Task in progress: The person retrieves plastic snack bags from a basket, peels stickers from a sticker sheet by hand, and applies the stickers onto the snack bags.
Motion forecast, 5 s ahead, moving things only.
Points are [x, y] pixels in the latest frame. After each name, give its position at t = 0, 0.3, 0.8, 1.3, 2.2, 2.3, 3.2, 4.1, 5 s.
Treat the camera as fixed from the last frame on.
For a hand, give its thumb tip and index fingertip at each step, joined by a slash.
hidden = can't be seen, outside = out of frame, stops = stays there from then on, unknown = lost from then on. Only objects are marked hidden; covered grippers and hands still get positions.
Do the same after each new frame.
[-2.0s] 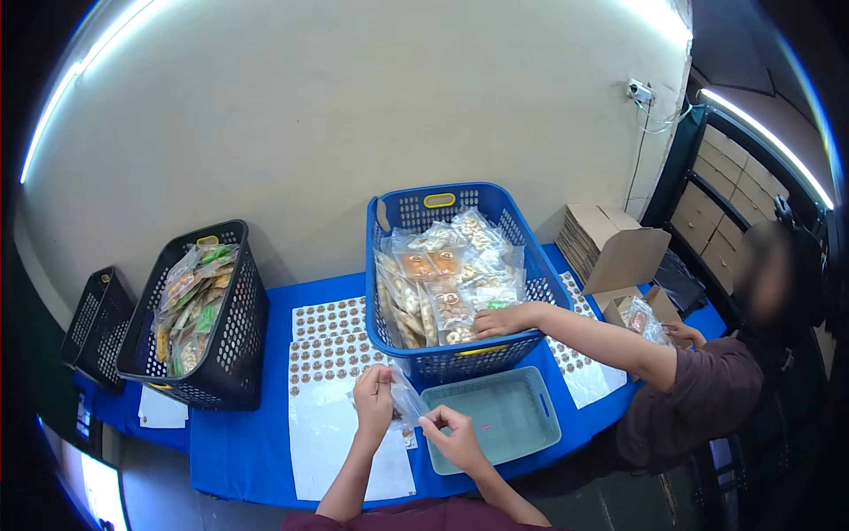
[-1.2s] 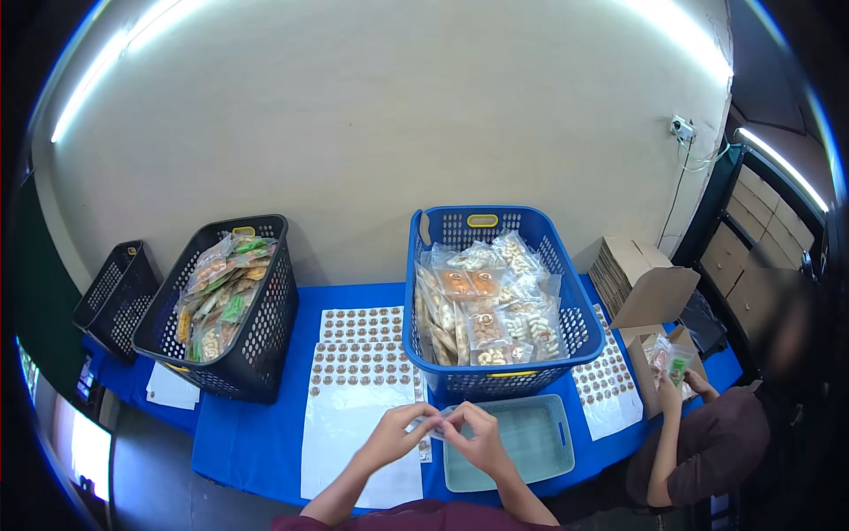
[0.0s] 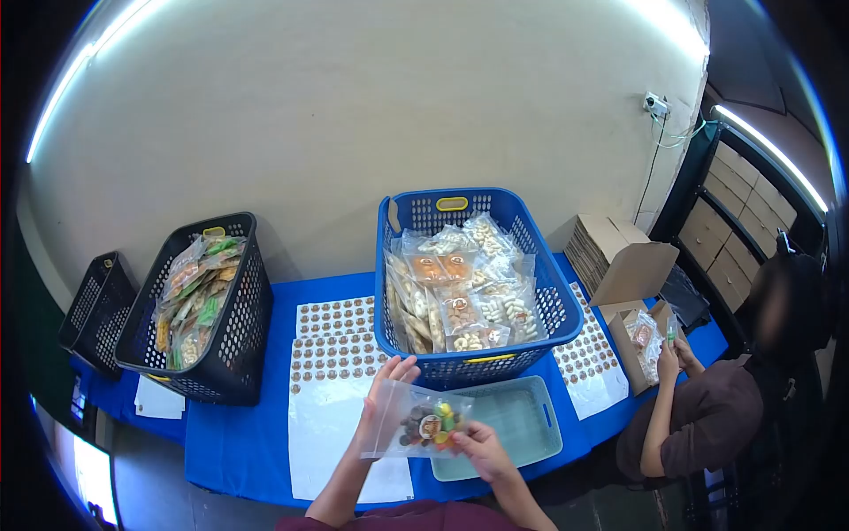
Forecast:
clear bag of multicolored snacks: [418, 422] [421, 433] [492, 303] hidden hidden hidden hidden hidden hidden
clear bag of orange snacks: hidden hidden hidden hidden hidden hidden [214, 313] [269, 408] [249, 437]
left hand: [377, 393]/[401, 373] [401, 430]/[408, 416] [283, 426]/[299, 417] [206, 400]/[212, 393] [152, 302]/[158, 296] [178, 295]/[185, 293] [210, 325]/[207, 321] [221, 427]/[223, 405] [247, 444]/[269, 446]
right hand: [455, 437]/[446, 430] [444, 444]/[436, 434] [518, 329]/[540, 312] [425, 381]/[426, 387] [328, 440]/[326, 444] [330, 442]/[329, 445] [305, 446]/[308, 443] [281, 440]/[279, 443] [271, 458]/[269, 467]

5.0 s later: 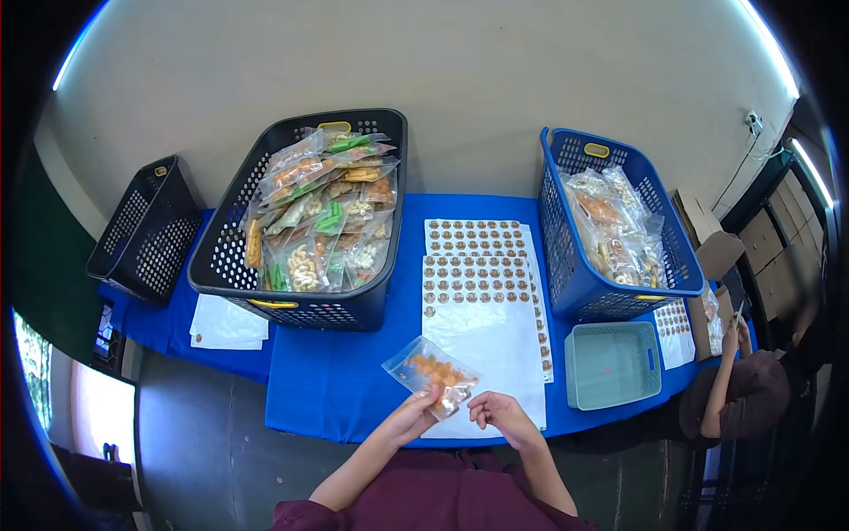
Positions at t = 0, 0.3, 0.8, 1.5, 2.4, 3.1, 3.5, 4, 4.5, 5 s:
clear bag of orange snacks: [431, 376] [432, 385] [280, 384] [277, 406] [267, 390] [279, 380] [297, 381] [338, 392] [465, 372] [606, 351]
round brown logo sticker: [428, 313] [428, 313] [428, 313] [428, 313] [428, 313] [428, 313] [431, 312] [433, 320] [542, 358] [620, 367]
left hand: [436, 385]/[454, 383] [430, 383]/[445, 383] [264, 393]/[277, 373] [261, 412]/[270, 394] [262, 395]/[268, 380] [273, 390]/[279, 377] [290, 391]/[297, 378] [327, 388]/[339, 380] [465, 373]/[473, 364] [598, 360]/[594, 354]
right hand: [486, 398]/[470, 409] [458, 411]/[455, 421] [434, 335]/[438, 323] [433, 323]/[433, 307] [433, 322]/[435, 309] [430, 323]/[434, 307] [431, 324]/[433, 311] [438, 323]/[436, 321] [550, 351]/[546, 351] [629, 364]/[632, 344]

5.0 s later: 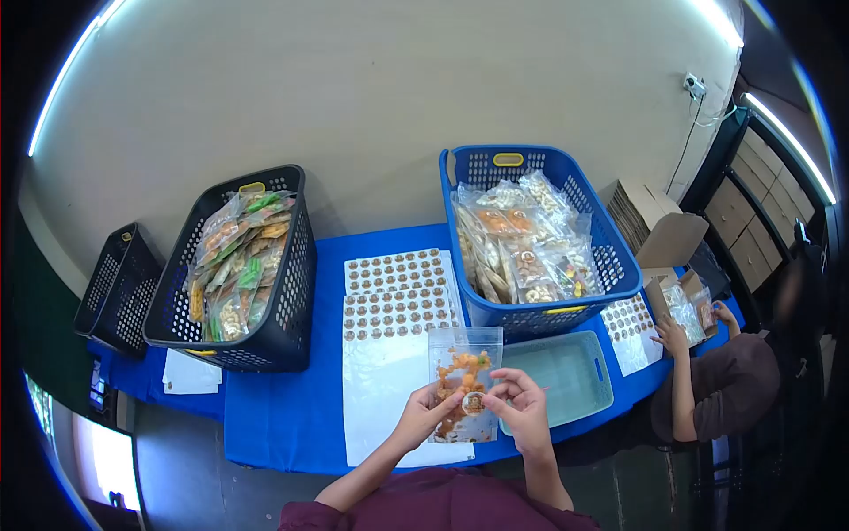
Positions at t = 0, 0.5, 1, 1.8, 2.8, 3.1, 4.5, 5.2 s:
clear bag of orange snacks: [464, 384] [512, 400] [530, 404] [513, 363] [510, 360] [502, 358] [506, 357] [499, 356]
round brown logo sticker: [474, 402] [514, 412] [531, 413] [515, 376] [511, 373] [503, 365] stops
left hand: [457, 394]/[463, 386] [497, 404]/[506, 406] [530, 424]/[525, 408] [514, 386]/[507, 363] [510, 385]/[502, 361] [507, 380]/[497, 360] [512, 370]/[504, 358] [500, 370]/[496, 358]
right hand: [486, 399]/[492, 375] [526, 408]/[535, 388] [542, 410]/[553, 391] [533, 397]/[583, 318] [517, 365]/[528, 329] [510, 357]/[513, 342] [518, 355]/[514, 342] [511, 371]/[505, 350]

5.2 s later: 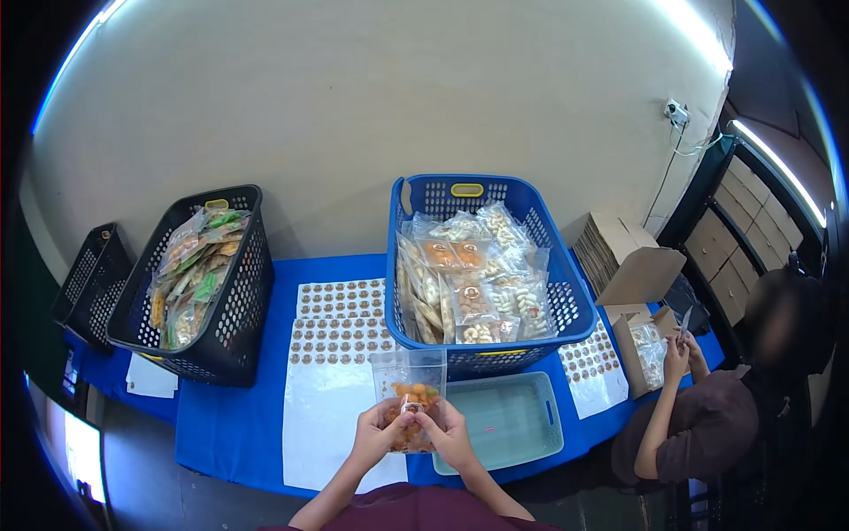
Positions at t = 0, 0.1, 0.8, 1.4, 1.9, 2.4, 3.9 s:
clear bag of orange snacks: [410, 398] [408, 399] [414, 401] [407, 397] [425, 395] [378, 404] [401, 479]
round brown logo sticker: [411, 406] [408, 409] [413, 413] [407, 407] [425, 408] [375, 417] hidden
left hand: [409, 413]/[409, 399] [407, 413]/[409, 401] [401, 411]/[409, 405] [393, 400]/[401, 399] [412, 412]/[414, 393] [341, 369]/[353, 374] [425, 427]/[436, 415]
right hand: [419, 416]/[417, 392] [415, 415]/[414, 393] [420, 411]/[416, 395] [411, 417]/[412, 397] [431, 400]/[427, 400] [388, 436]/[392, 412] [417, 463]/[422, 458]

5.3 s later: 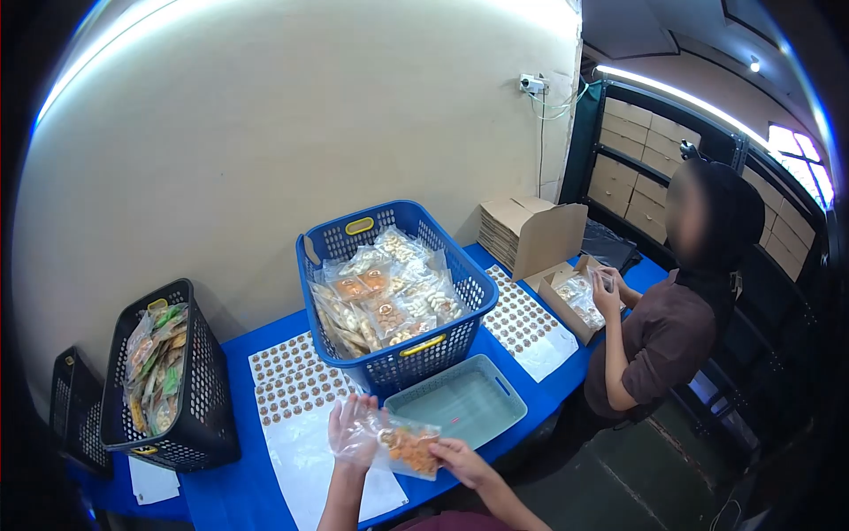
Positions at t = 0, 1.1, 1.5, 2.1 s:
clear bag of orange snacks: [397, 445] [406, 447] [398, 423] [385, 338]
round brown logo sticker: [389, 438] [402, 444] [397, 422] hidden
left hand: [333, 402]/[353, 399] [394, 451]/[405, 470] [393, 450]/[397, 467] [374, 357]/[391, 362]
right hand: [432, 447]/[421, 450] [427, 450]/[425, 463] [426, 451]/[420, 460] [523, 446]/[551, 417]

